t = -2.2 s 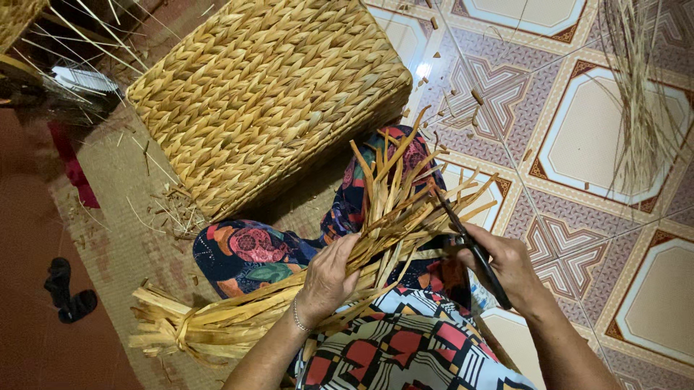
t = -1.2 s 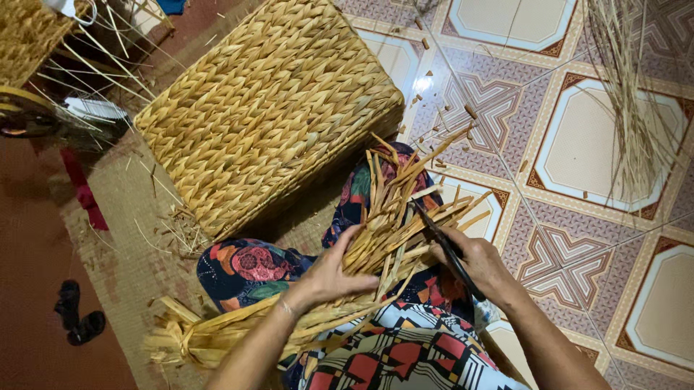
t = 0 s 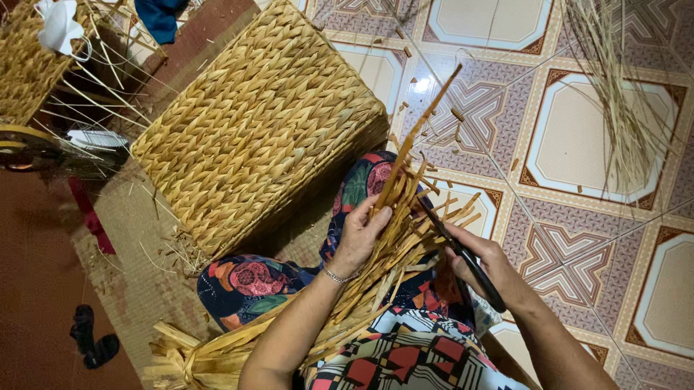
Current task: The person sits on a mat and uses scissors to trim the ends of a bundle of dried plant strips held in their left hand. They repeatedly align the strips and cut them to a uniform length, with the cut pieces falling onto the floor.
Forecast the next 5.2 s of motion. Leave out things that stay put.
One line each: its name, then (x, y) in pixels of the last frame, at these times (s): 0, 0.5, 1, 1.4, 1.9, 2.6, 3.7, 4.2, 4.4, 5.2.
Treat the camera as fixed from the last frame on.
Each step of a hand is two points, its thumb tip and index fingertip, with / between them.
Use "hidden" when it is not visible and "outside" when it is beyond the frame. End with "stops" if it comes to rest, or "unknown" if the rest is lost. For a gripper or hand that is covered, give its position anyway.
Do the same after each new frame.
black-handled scissors: (458, 249) (455, 238) (454, 243) (458, 253) (482, 243) (487, 230) (465, 251) (451, 254) (461, 241) (485, 223)
left hand: (388, 211)/(392, 198) (395, 224)/(401, 211) (389, 226)/(401, 214) (391, 229)/(401, 217) (390, 222)/(391, 207) (401, 237)/(404, 220) (395, 228)/(393, 210) (396, 228)/(391, 208) (399, 229)/(393, 206) (395, 229)/(400, 216)
right hand: (450, 262)/(441, 228) (445, 241)/(436, 218) (437, 252)/(449, 205) (436, 256)/(441, 218) (467, 253)/(470, 216) (470, 249)/(477, 194) (450, 266)/(447, 223) (440, 264)/(434, 245) (453, 251)/(443, 234) (472, 229)/(470, 198)

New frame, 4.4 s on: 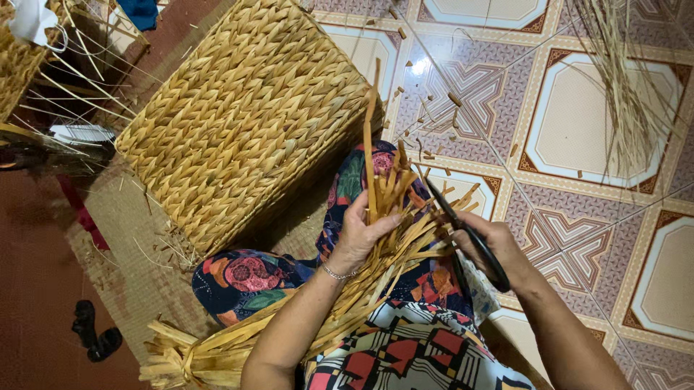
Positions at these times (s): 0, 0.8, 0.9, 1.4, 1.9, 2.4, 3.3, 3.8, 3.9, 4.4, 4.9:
black-handled scissors: (462, 227) (487, 208) (486, 208) (506, 184) (515, 178) (513, 213) (473, 244) (476, 250) (475, 250) (473, 259) (469, 260)
left hand: (398, 217)/(391, 193) (394, 217)/(399, 203) (392, 215)/(396, 197) (390, 215)/(396, 196) (390, 212)/(390, 193) (375, 206)/(345, 170) (424, 272)/(424, 266) (432, 245)/(419, 221) (430, 244)/(419, 232) (424, 235)/(425, 223) (425, 236)/(425, 231)
right hand: (454, 237)/(443, 220) (473, 214)/(471, 182) (472, 216)/(467, 184) (494, 195)/(493, 149) (506, 186)/(489, 162) (507, 214)/(494, 198) (458, 251)/(459, 232) (465, 261)/(459, 233) (466, 260)/(459, 232) (461, 269)/(456, 231) (457, 273)/(456, 232)

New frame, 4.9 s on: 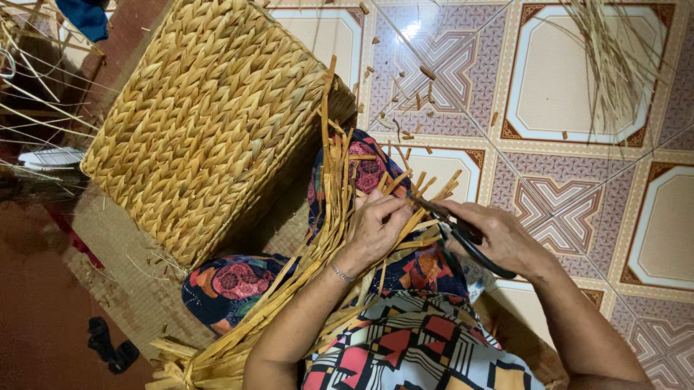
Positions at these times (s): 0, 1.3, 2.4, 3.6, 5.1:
black-handled scissors: (457, 231) (477, 236) (449, 237) (450, 233) (435, 270)
tied bundle of golden dried plant strips: (323, 269) (323, 266) (323, 264) (327, 268) (303, 270)
left hand: (410, 212)/(410, 207) (410, 231)/(397, 201) (392, 214)/(381, 216) (390, 208)/(379, 189) (364, 252)/(364, 249)
right hand: (445, 246)/(442, 203) (471, 246)/(462, 229) (440, 243)/(431, 224) (443, 237)/(432, 227) (430, 280)/(407, 246)

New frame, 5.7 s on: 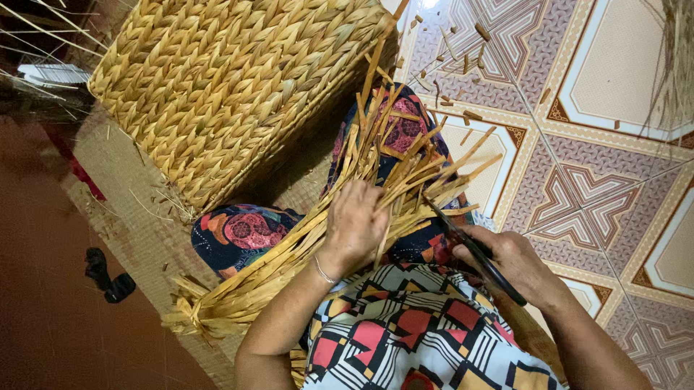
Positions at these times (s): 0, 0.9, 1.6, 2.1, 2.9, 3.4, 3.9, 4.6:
black-handled scissors: (466, 243) (474, 247) (478, 231) (450, 223) (431, 208) (465, 195) (466, 179) (425, 215)
tied bundle of golden dried plant strips: (331, 233) (327, 228) (321, 224) (306, 222) (301, 229) (308, 232) (307, 231) (311, 226)
left hand: (383, 205)/(381, 192) (395, 200)/(393, 203) (385, 185)/(384, 176) (372, 173)/(373, 160) (378, 176)/(378, 171) (370, 180)/(372, 173) (362, 168)/(362, 167) (353, 166)/(359, 167)
right hand: (453, 252)/(450, 235) (463, 253)/(465, 246) (471, 246)/(464, 207) (431, 246)/(438, 185) (413, 226)/(419, 177) (449, 207)/(448, 166) (459, 189)/(447, 170) (408, 231)/(410, 194)

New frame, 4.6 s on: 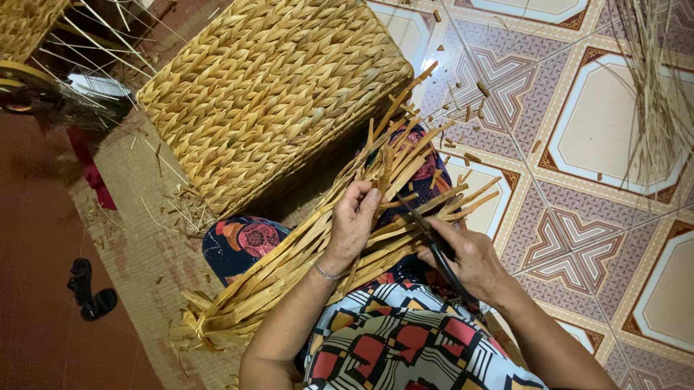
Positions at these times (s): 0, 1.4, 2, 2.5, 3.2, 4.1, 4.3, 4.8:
black-handled scissors: (436, 244) (487, 237) (471, 250) (472, 247) (479, 245) (504, 252) (486, 260) (482, 267)
tied bundle of golden dried plant strips: (331, 244) (335, 243) (336, 241) (339, 243) (342, 244) (348, 236) stops
left hand: (376, 192)/(380, 194) (348, 183)/(354, 184) (337, 183)/(343, 182) (334, 181)/(340, 182) (339, 180)/(342, 180) (433, 223)/(437, 218) (433, 224)/(435, 222) (431, 223)/(430, 220)
right hand: (420, 257)/(423, 224) (487, 239)/(469, 225) (467, 252)/(454, 236) (474, 247)/(448, 243) (468, 244)/(467, 228) (503, 258)/(486, 229) (484, 271)/(472, 241) (476, 268)/(463, 240)

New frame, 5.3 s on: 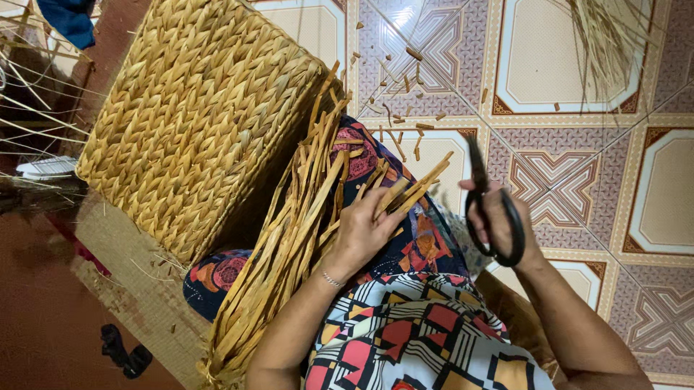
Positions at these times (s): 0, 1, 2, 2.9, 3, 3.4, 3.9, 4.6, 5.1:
black-handled scissors: (486, 198) (477, 210) (477, 200) (465, 199) (462, 199) (428, 204) (412, 202) (406, 187) (408, 185)
tied bundle of golden dried plant strips: (304, 241) (304, 242) (286, 254) (308, 251) (306, 253) (312, 258) (313, 261) (315, 268) (316, 268)
left hand: (399, 213)/(391, 191) (381, 191)/(381, 189) (334, 220)/(307, 187) (315, 234)/(312, 215) (311, 233)/(310, 213) (319, 241)/(317, 218) (320, 250)/(321, 229) (325, 258)/(328, 241) (325, 257)/(327, 237)
right hand: (491, 193)/(463, 189) (478, 223)/(456, 196) (476, 196)/(458, 186) (466, 200)/(448, 187) (462, 206)/(443, 187) (427, 218)/(407, 191) (398, 209)/(391, 183) (400, 197)/(383, 170) (405, 195)/(385, 172)

